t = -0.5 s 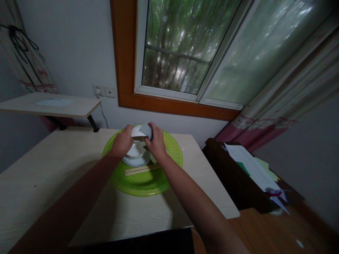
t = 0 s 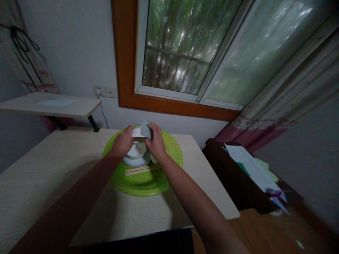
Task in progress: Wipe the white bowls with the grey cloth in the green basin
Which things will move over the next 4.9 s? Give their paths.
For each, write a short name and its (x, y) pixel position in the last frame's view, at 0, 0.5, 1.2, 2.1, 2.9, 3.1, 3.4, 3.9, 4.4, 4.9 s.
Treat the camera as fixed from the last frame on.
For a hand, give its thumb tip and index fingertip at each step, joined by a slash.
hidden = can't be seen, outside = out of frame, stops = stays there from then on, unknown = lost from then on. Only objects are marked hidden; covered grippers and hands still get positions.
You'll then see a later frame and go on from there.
grey cloth: (146, 130) (152, 140) (150, 147) (150, 148) (151, 142) (149, 149) (152, 146) (150, 134) (137, 133) (142, 133)
right hand: (148, 139)/(149, 123) (153, 139)/(149, 128) (154, 137)/(150, 132) (153, 137)/(149, 131) (149, 138)/(148, 127) (150, 138)/(149, 129) (151, 135)/(149, 131) (150, 138)/(147, 126) (142, 144)/(137, 129) (145, 143)/(142, 129)

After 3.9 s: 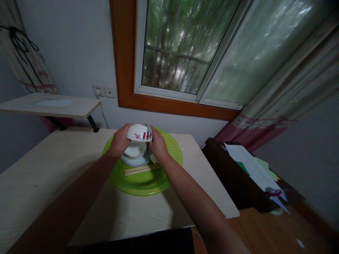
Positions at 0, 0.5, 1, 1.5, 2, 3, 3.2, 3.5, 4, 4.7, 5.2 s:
white bowl with red pattern: (140, 133) (132, 133) (133, 132) (133, 135) (133, 134) (134, 133) (132, 132) (133, 138) (140, 143) (131, 133) (135, 140)
grey cloth: (149, 134) (137, 133) (142, 133) (138, 136) (139, 137) (146, 137) (142, 139) (141, 138) (146, 133) (144, 140) (139, 137)
left hand: (131, 134)/(134, 127) (131, 133)/(133, 130) (127, 134)/(130, 129) (132, 135)/(134, 132) (129, 135)/(130, 130) (127, 131)/(125, 126) (125, 132)/(125, 127) (132, 134)/(131, 130) (135, 138)/(136, 131) (124, 131)/(123, 127) (132, 135)/(131, 130)
right hand: (149, 138)/(147, 126) (142, 144)/(136, 129) (144, 143)/(142, 129) (141, 145)/(135, 131) (140, 146)/(137, 130) (159, 128)/(150, 130) (155, 131)/(146, 131) (149, 134)/(141, 132) (149, 132)/(142, 131) (152, 132)/(145, 132) (144, 136)/(137, 131)

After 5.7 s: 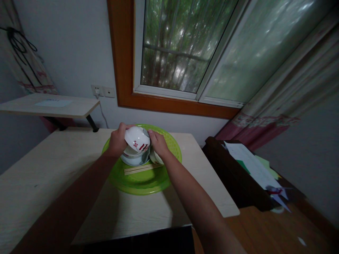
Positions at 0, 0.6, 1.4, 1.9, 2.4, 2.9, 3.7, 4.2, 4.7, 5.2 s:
white bowl with red pattern: (137, 139) (132, 132) (134, 138) (132, 138) (132, 137) (135, 138) (135, 140) (138, 137) (144, 132) (142, 133)
grey cloth: (148, 140) (144, 139) (143, 134) (143, 139) (146, 140) (145, 136) (146, 138) (149, 139) (151, 135) (149, 135)
left hand: (132, 134)/(130, 128) (123, 131)/(124, 126) (130, 132)/(129, 128) (131, 131)/(128, 128) (130, 130)/(126, 127) (132, 132)/(129, 128) (132, 133)/(127, 131) (135, 134)/(131, 127) (133, 130)/(136, 123) (140, 136)/(137, 122)
right hand: (149, 131)/(144, 136) (150, 131)/(143, 130) (148, 132)/(139, 129) (152, 131)/(141, 132) (153, 129)/(144, 132) (149, 130)/(141, 130) (146, 131)/(140, 133) (148, 129)/(142, 128) (150, 130)/(154, 122) (146, 134)/(152, 121)

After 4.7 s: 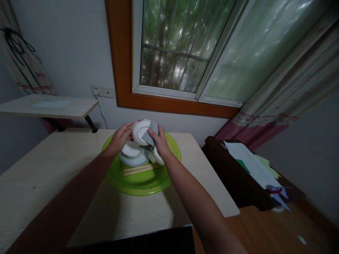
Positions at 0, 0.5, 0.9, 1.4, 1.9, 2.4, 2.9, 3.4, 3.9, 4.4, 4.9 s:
white bowl with red pattern: (144, 132) (141, 133) (140, 133) (141, 131) (140, 133) (138, 132) (136, 133) (138, 131) (137, 132) (139, 131) (140, 130)
grey cloth: (150, 135) (149, 135) (149, 134) (153, 134) (150, 132) (147, 130) (141, 129) (147, 132) (143, 132) (146, 132) (149, 138)
left hand: (132, 131)/(135, 124) (139, 137)/(136, 123) (140, 137)/(135, 122) stops
right hand: (149, 130)/(153, 122) (145, 134)/(151, 121) (144, 134)/(152, 121) (155, 128)/(155, 129) (153, 128)/(151, 127) (148, 132)/(144, 123) (144, 135)/(139, 127) (150, 131)/(145, 125) (146, 134)/(140, 126) (150, 132)/(144, 122) (152, 131)/(149, 122)

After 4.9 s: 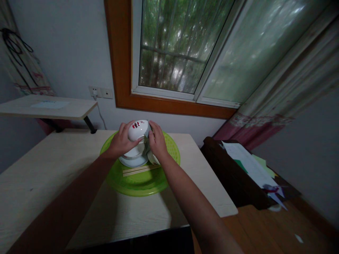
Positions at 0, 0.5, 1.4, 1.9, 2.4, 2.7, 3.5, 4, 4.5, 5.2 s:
grey cloth: (148, 139) (149, 143) (147, 143) (146, 145) (145, 147) (146, 147) (146, 146) (147, 146) (150, 144) (152, 143)
right hand: (151, 131)/(148, 122) (153, 130)/(151, 123) (150, 130)/(151, 129) (148, 131)/(149, 133) (148, 132)/(146, 132) (148, 132)/(147, 132) (145, 134)/(143, 133) (150, 132)/(148, 132) (153, 130)/(151, 128) (154, 128)/(152, 127)

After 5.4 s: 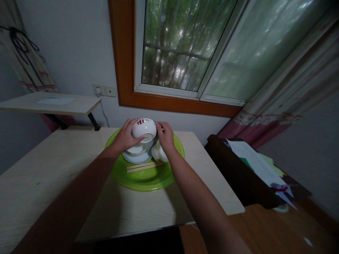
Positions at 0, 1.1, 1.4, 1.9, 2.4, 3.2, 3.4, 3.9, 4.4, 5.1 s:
white bowl with red pattern: (144, 130) (139, 128) (142, 128) (140, 129) (143, 128) (136, 124) (136, 121) (137, 122) (136, 121) (137, 125)
grey cloth: (156, 139) (144, 126) (152, 137) (146, 126) (152, 137) (144, 127) (148, 139) (146, 136) (144, 139) (146, 133)
left hand: (144, 137)/(140, 120) (142, 134)/(138, 119) (143, 135)/(138, 119) (143, 136)/(139, 120) (144, 136)/(139, 119) (138, 130)/(131, 115) (136, 128)/(127, 113) (137, 129)/(129, 115) (136, 128)/(127, 114) (139, 132)/(133, 117)
right hand: (158, 124)/(155, 123) (146, 131)/(143, 120) (153, 127)/(150, 120) (148, 130)/(144, 121) (155, 125)/(150, 120) (148, 131)/(141, 124) (150, 128)/(144, 125) (149, 130)/(144, 122) (150, 130)/(145, 122) (148, 132)/(143, 124)

